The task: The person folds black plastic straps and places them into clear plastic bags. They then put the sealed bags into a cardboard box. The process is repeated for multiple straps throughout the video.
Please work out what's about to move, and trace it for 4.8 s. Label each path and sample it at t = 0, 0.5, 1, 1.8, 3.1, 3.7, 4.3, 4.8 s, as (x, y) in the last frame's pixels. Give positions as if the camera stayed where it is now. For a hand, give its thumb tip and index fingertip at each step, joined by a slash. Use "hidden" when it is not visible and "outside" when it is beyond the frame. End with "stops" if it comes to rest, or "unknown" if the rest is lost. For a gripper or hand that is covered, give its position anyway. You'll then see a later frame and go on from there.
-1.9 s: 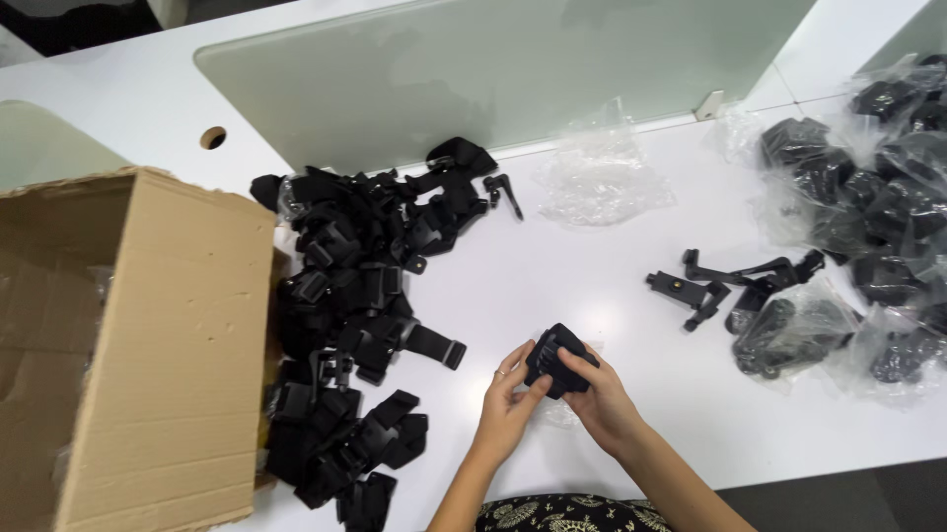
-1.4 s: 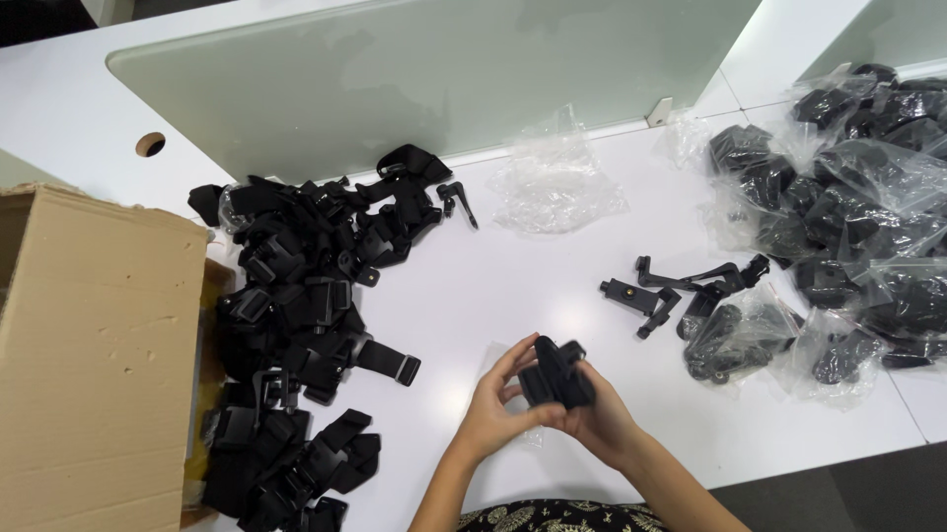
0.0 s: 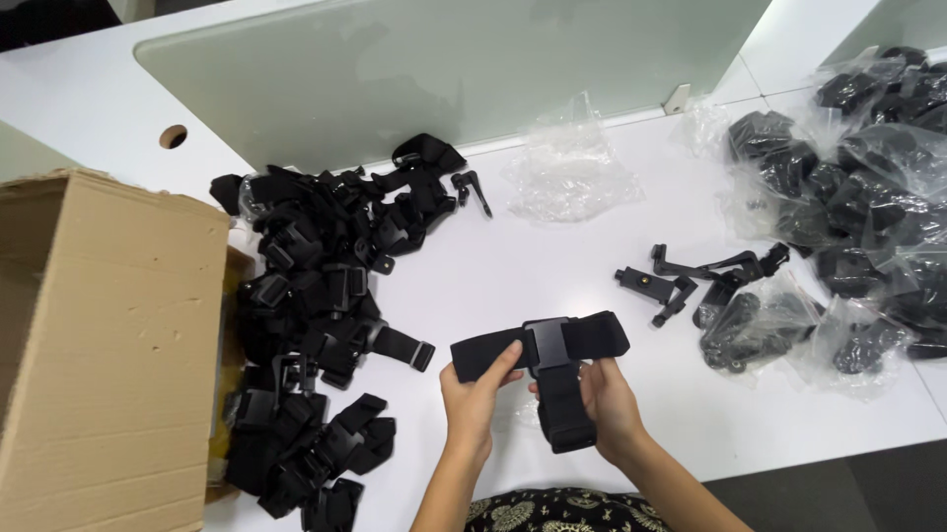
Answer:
black strap with plastic mount: (550, 359) (548, 345) (545, 355) (584, 381) (572, 362) (578, 401) (590, 387) (596, 393)
clear plastic zip bag: (521, 414) (521, 414) (521, 414) (521, 414) (513, 365) (512, 382) (542, 357) (540, 351)
left hand: (516, 347)/(509, 349) (506, 338)/(518, 344) (530, 354)/(498, 328) (545, 392)/(570, 354) (557, 408)/(530, 319) (569, 427)/(566, 344) (555, 386)/(565, 375) (529, 376)/(541, 368)
right hand: (601, 341)/(555, 340) (607, 330)/(574, 314) (557, 364)/(566, 318) (605, 350)/(581, 358) (575, 358)/(588, 331) (577, 378)/(569, 383) (589, 375)/(577, 347) (589, 397)/(568, 344)

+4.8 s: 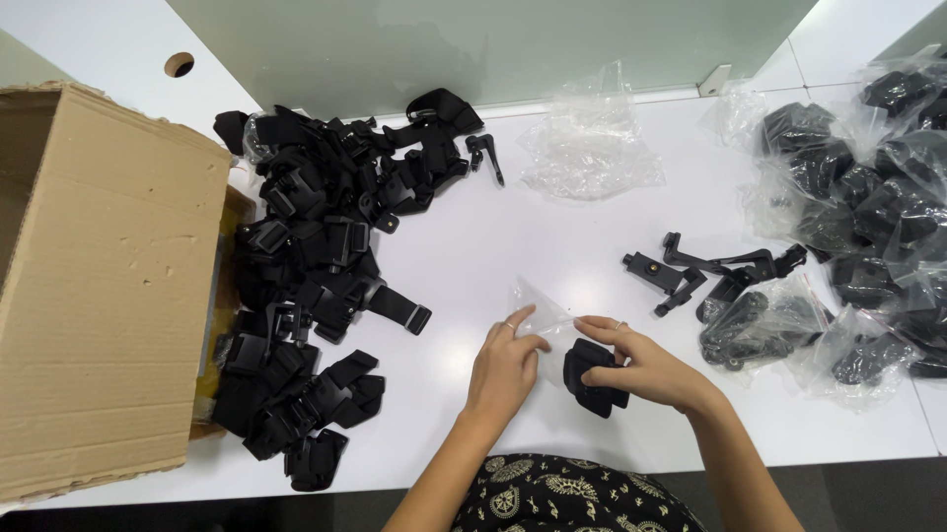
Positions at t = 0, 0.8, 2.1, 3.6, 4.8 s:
black strap with plastic mount: (595, 375) (570, 327) (556, 366) (524, 357) (527, 354)
clear plastic zip bag: (545, 328) (548, 368) (511, 350) (526, 360) (531, 354)
left hand: (530, 352)/(542, 345) (525, 356)/(543, 320) (535, 380)/(546, 337) (493, 351)/(492, 344) (488, 354)/(490, 347)
right hand: (588, 379)/(573, 324) (594, 341)/(588, 300) (546, 377)/(555, 344) (570, 354)/(563, 351) (584, 350)/(588, 342)

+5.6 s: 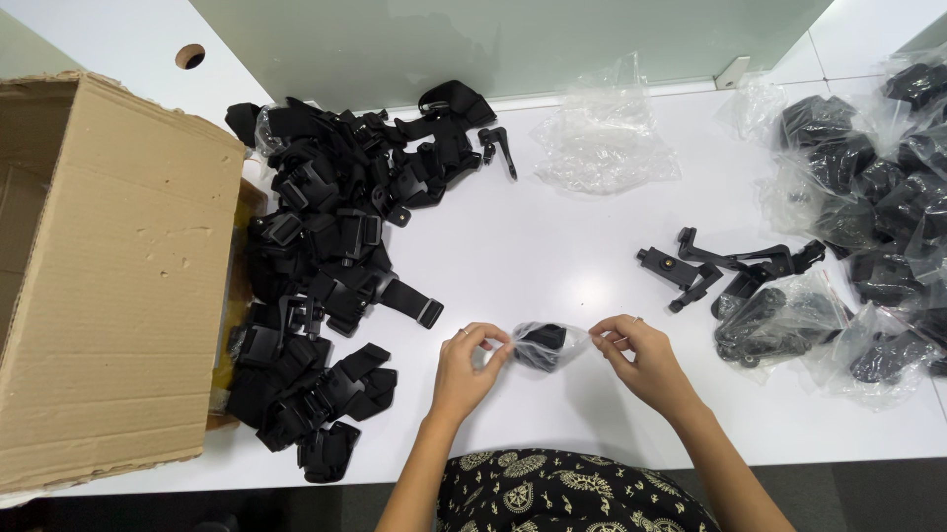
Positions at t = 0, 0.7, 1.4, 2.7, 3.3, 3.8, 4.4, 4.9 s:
black strap with plastic mount: (540, 344) (540, 345) (541, 346) (544, 349) (546, 353) stops
left hand: (514, 347)/(507, 343) (517, 348)/(509, 349) (518, 346)/(516, 342) (529, 345)/(527, 345) (541, 354)/(537, 351) (547, 356)/(542, 353) (546, 359)/(538, 358) (540, 352)/(524, 351)
right hand: (598, 342)/(594, 333) (590, 342)/(591, 337) (580, 347)/(584, 343) (569, 353)/(572, 349) (567, 356)/(569, 350) (559, 358)/(565, 354) (558, 360)/(565, 357) (558, 355)/(578, 351)

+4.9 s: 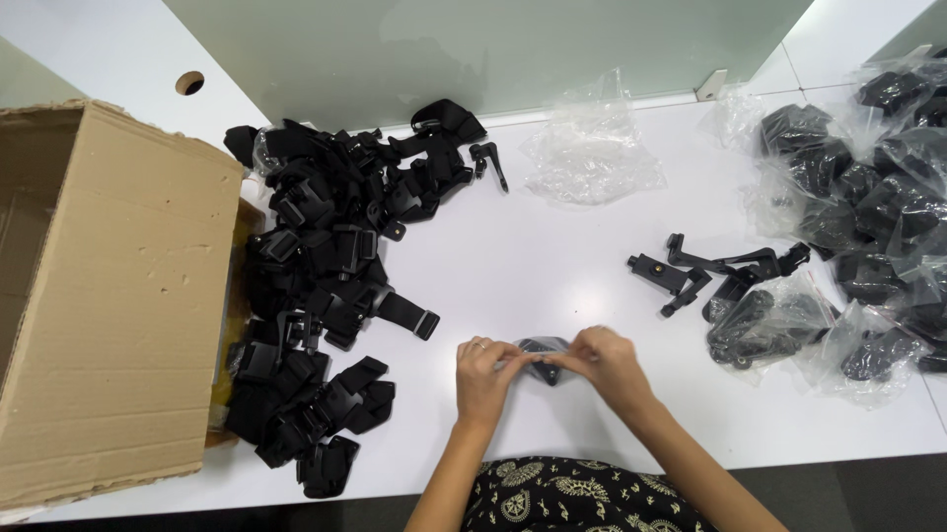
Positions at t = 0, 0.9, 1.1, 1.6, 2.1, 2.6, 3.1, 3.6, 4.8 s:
black strap with plastic mount: (545, 361) (578, 357) (580, 361) (576, 359) (576, 362) (527, 368) (391, 389) (114, 394) (262, 312)
clear plastic zip bag: (545, 359) (574, 357) (579, 361) (579, 359) (577, 362) (530, 366) (399, 385) (128, 387) (264, 299)
left hand: (535, 358)/(519, 358) (540, 349)/(534, 341) (550, 355)/(545, 351) (551, 368)/(543, 350) (545, 369)/(544, 352) (487, 360)/(471, 334) (368, 364)/(363, 358) (49, 365)/(29, 354) (256, 297)/(261, 294)
right hand: (553, 360)/(573, 356) (603, 367)/(618, 356) (601, 371)/(612, 363) (617, 363)/(624, 354) (610, 370)/(622, 359) (556, 361)/(571, 368) (415, 381)/(423, 373) (222, 330)/(234, 339) (71, 248)/(46, 229)

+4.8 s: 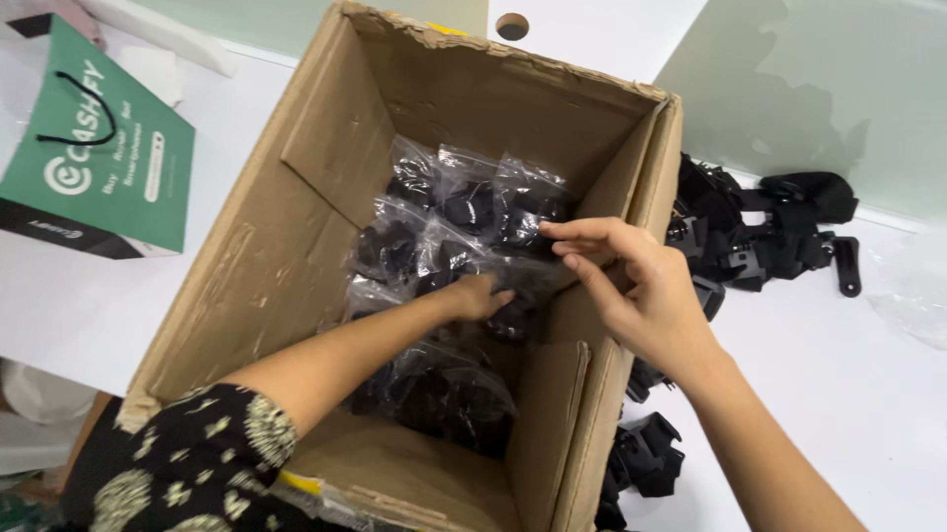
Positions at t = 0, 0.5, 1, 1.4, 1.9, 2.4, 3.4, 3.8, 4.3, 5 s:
black strap with plastic mount: (507, 313) (488, 301) hidden hidden hidden hidden hidden hidden hidden hidden
clear plastic zip bag: (513, 300) (491, 289) hidden hidden hidden hidden hidden hidden hidden hidden
left hand: (516, 298)/(501, 290) (488, 287)/(465, 293) (640, 195)/(587, 228) (759, 296)/(765, 329) (797, 358)/(771, 355) (796, 426)/(747, 325) (903, 419)/(890, 415) (842, 425)/(830, 417) (790, 426)/(782, 411) (841, 474)/(811, 450)
right hand: (573, 263)/(556, 231) (558, 277)/(553, 247) (593, 343)/(619, 318) outside/(795, 472) (796, 374)/(792, 362) (849, 344)/(861, 320) outside outside/(910, 427) (926, 470)/(915, 446) (846, 506)/(855, 471)

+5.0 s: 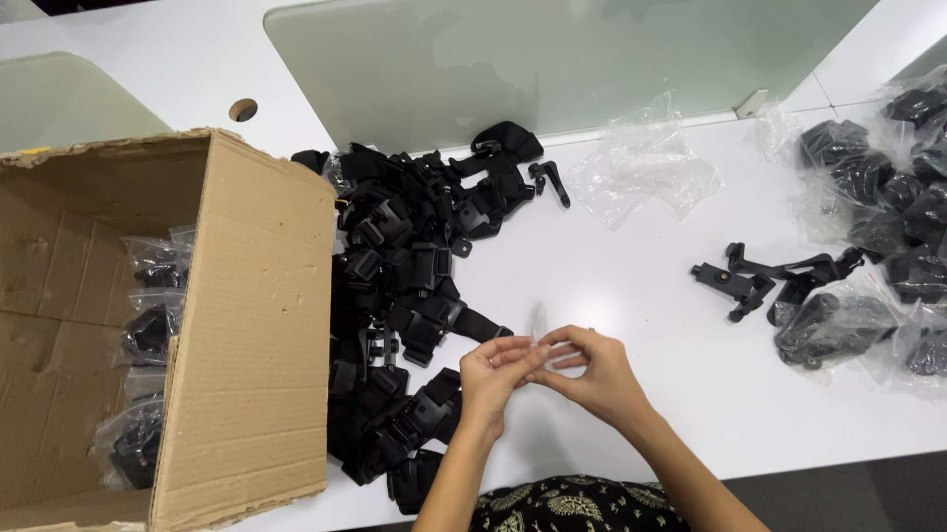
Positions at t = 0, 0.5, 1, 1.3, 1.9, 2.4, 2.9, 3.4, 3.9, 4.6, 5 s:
clear plastic zip bag: (536, 343) (547, 331) (550, 333) (554, 327) (563, 308) (554, 325) stops
black strap with plastic mount: (441, 316) (441, 316) (441, 316) (441, 316) (441, 316) (420, 318) (494, 325) (528, 348) (527, 352) (504, 327) (514, 334)
left hand: (542, 354)/(532, 345) (518, 351)/(512, 340) (514, 363)/(524, 329) (560, 367)/(557, 352) (480, 350)/(470, 329) (426, 382)/(407, 335) (483, 362)/(463, 319) (463, 342)/(465, 312) (535, 376)/(507, 351) (460, 325)/(498, 336) (485, 332)/(511, 332)
right hand: (535, 377)/(543, 347) (572, 342)/(569, 339) (577, 356)/(550, 329) (587, 353)/(574, 325) (570, 360)/(573, 335) (474, 388)/(463, 337) (523, 414)/(543, 378) (531, 420)/(558, 410) (544, 355)/(558, 343) (513, 381)/(505, 379) (573, 322)/(550, 335)

